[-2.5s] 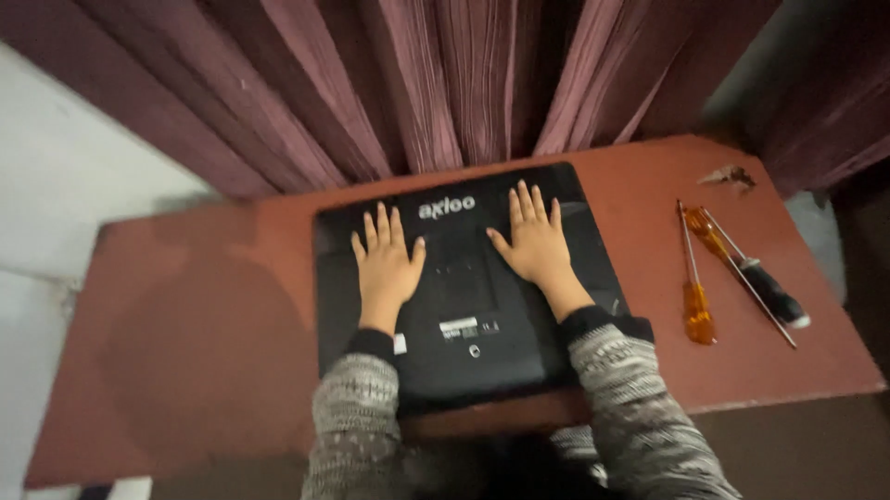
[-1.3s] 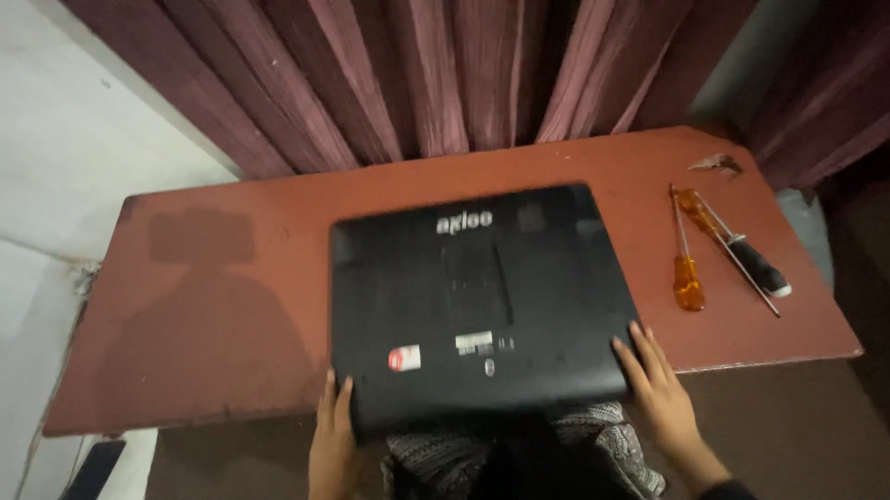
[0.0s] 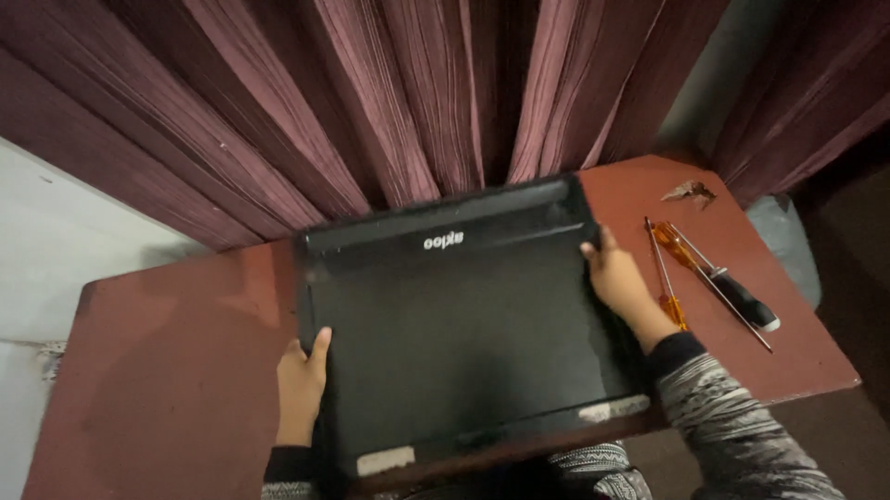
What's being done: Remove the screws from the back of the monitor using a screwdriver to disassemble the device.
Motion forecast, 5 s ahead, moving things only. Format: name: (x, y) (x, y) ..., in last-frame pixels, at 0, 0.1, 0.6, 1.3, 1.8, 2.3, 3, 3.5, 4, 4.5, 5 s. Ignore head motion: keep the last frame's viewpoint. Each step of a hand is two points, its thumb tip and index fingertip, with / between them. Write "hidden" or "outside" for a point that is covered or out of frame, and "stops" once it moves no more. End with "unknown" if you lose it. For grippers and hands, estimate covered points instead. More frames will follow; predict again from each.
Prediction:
black Axioo monitor: (466, 331) (467, 335) (460, 333) (465, 340) (467, 335) (459, 333) (463, 339) (463, 337) (480, 428) (440, 285) (469, 311)
left hand: (325, 331)/(312, 349) (321, 341)/(314, 365) (405, 250)/(379, 225) (343, 251)/(326, 250) (304, 261)/(293, 243) (357, 419)/(313, 393) (360, 416)/(323, 384) (339, 411)/(300, 387) (257, 488)/(266, 477) (206, 320)/(194, 288) (318, 361)/(326, 391)
right hand: (583, 246)/(600, 234) (575, 252)/(595, 236) (450, 225)/(464, 205) (511, 210)/(530, 202) (545, 198)/(545, 191) (575, 375)/(591, 326) (599, 380)/(620, 350) (629, 374)/(637, 361) outside/(741, 428) (699, 231)/(674, 198) (598, 291)/(593, 297)

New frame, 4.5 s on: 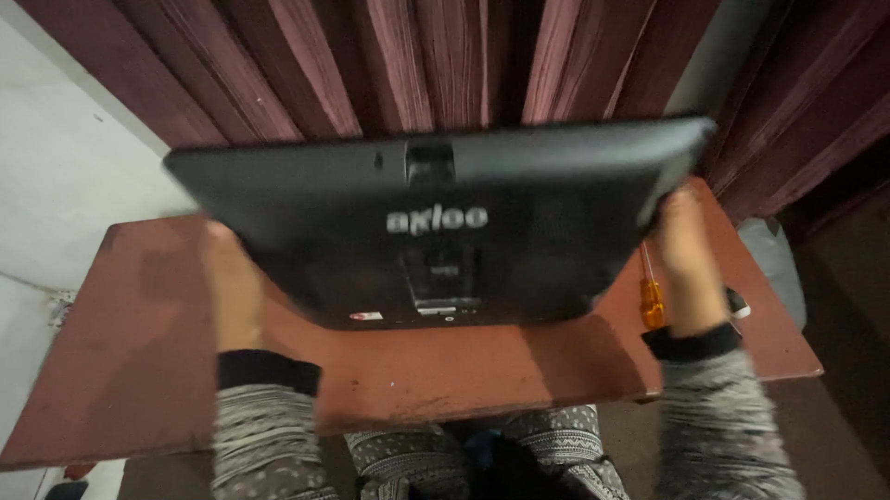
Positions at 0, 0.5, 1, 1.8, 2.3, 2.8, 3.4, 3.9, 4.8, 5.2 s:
black Axioo monitor: (442, 236) (466, 280) (453, 295) (448, 286) (450, 279) stops
long orange-handled screwdriver: (649, 282) (649, 282) (649, 282) (649, 282) (646, 285) (734, 348) (690, 334) (696, 292) (680, 315) (666, 280)
left hand: (231, 238)/(224, 211) (322, 301)/(325, 334) (317, 321)/(318, 334) (360, 346)/(332, 315) (526, 467)/(539, 413) (477, 490)/(494, 486) unknown
right hand: (672, 190)/(654, 168) (587, 269)/(582, 278) (575, 278)/(580, 277) (575, 323)/(592, 291) (647, 318)/(660, 311) (803, 350)/(778, 337) (714, 346)/(731, 328) (704, 289)/(695, 277) (637, 312)/(638, 328) (688, 304)/(669, 291)

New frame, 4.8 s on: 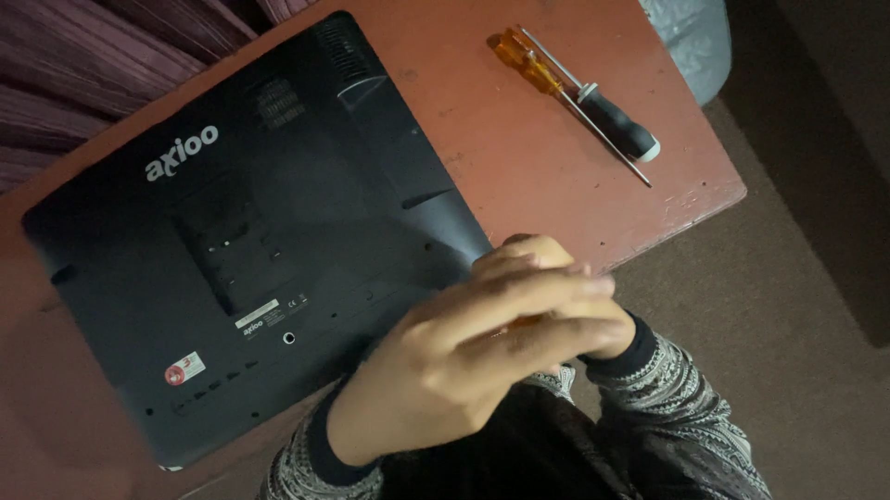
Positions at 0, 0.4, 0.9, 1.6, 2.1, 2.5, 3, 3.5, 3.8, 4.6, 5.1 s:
long orange-handled screwdriver: (528, 322) (470, 326) (521, 323) (498, 288) (529, 301) (534, 257) (514, 311) (533, 280) (524, 284) (525, 274) (496, 306)
left hand: (530, 332)/(616, 329) (536, 301)/(482, 307) (546, 306)/(562, 280) (502, 283)/(503, 279) (504, 293)/(505, 279) (492, 271)/(504, 261) (514, 329)/(555, 301) (588, 387)/(514, 255) (522, 353)/(527, 227) (545, 370)/(534, 218) (568, 335)/(505, 292)
right hand: (483, 284)/(496, 290) (541, 293)/(516, 254) (591, 308)/(531, 308) (522, 333)/(497, 249) (520, 307)/(500, 287) (494, 278)/(499, 270) (522, 294)/(523, 296) (513, 285)/(516, 283) (496, 310)/(488, 281) (524, 290)/(485, 271) (511, 287)/(524, 287)

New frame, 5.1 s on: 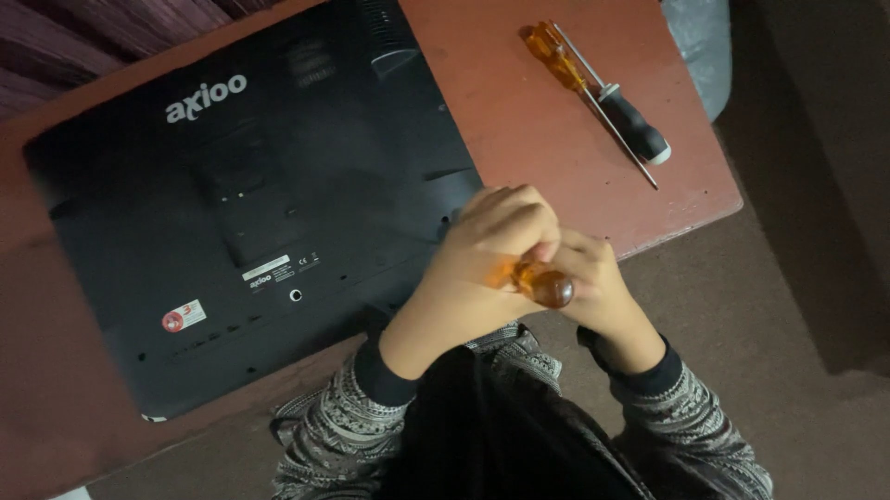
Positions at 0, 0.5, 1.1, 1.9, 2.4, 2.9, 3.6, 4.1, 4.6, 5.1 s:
long orange-handled screwdriver: (517, 275) (551, 270) (581, 238) (586, 234) (551, 231) (563, 224) (562, 230) (660, 223) (587, 237) (613, 224)
left hand: (592, 300)/(536, 254) (581, 290)/(555, 259) (463, 218)/(458, 198) (401, 209)/(411, 197) (399, 208)/(410, 198) (401, 210)/(413, 202) (401, 211)/(413, 203) (408, 218)/(419, 209) stops
right hand: (523, 267)/(536, 269) (540, 270)/(529, 262) (518, 247)/(519, 241) (529, 248)/(521, 219) (516, 253)/(509, 248) (524, 250)/(515, 242) (509, 251)/(511, 246) (559, 248)/(559, 246) (517, 262)/(520, 263) (531, 261)/(533, 254)

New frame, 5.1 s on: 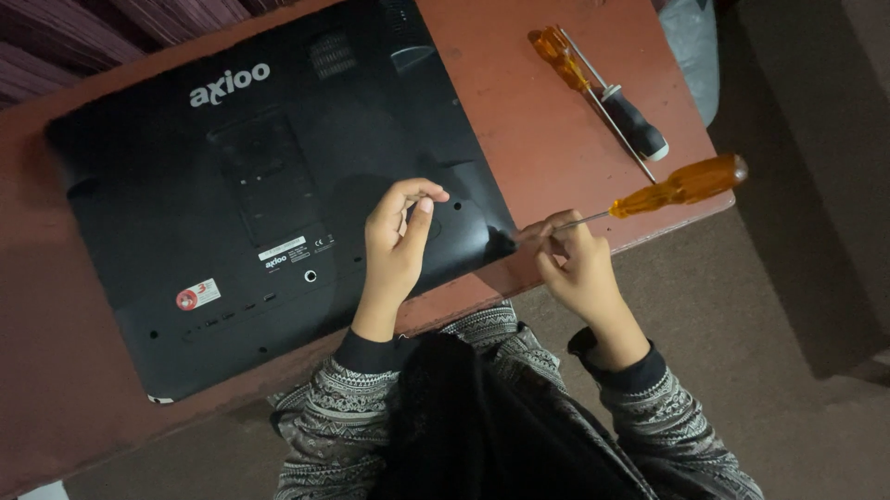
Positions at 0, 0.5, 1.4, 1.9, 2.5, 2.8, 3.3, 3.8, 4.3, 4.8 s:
long orange-handled screwdriver: (617, 208) (579, 220) (603, 222) (701, 235) (524, 240) (330, 254) (254, 250) (247, 261) (177, 361) (157, 402)
left hand: (427, 199)/(441, 192) (429, 199)/(441, 192) (427, 198)/(440, 191) (491, 246)/(488, 224) (241, 326)/(243, 329) (65, 441)/(78, 450) (59, 408)/(81, 408) (39, 423)/(49, 405) (202, 415)/(173, 404) outside
right hand: (539, 245)/(541, 237) (524, 236)/(522, 235) (543, 234)/(537, 231) (587, 228)/(573, 231) (446, 255)/(450, 244) (281, 289)/(294, 280) (224, 287)/(243, 282) (215, 300)/(233, 294) (146, 400)/(149, 403) (173, 398)/(153, 412)

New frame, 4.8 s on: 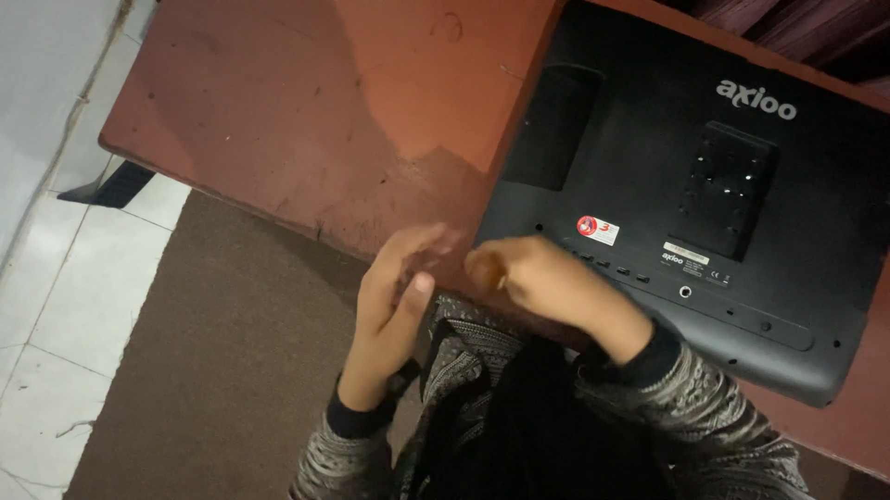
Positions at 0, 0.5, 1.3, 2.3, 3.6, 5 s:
long orange-handled screwdriver: (487, 269) (531, 269) (514, 259) (517, 242) (492, 256) (575, 230)
left hand: (432, 269)/(448, 225) (528, 269)/(559, 245) (423, 264)/(420, 247) (492, 271)/(483, 269) (474, 269)/(473, 271) (481, 282)/(462, 266)
right hand: (501, 277)/(477, 274) (499, 292)/(489, 283) (483, 271)/(483, 266) (481, 263)/(471, 216) (470, 285)/(471, 268) (499, 260)/(491, 266)

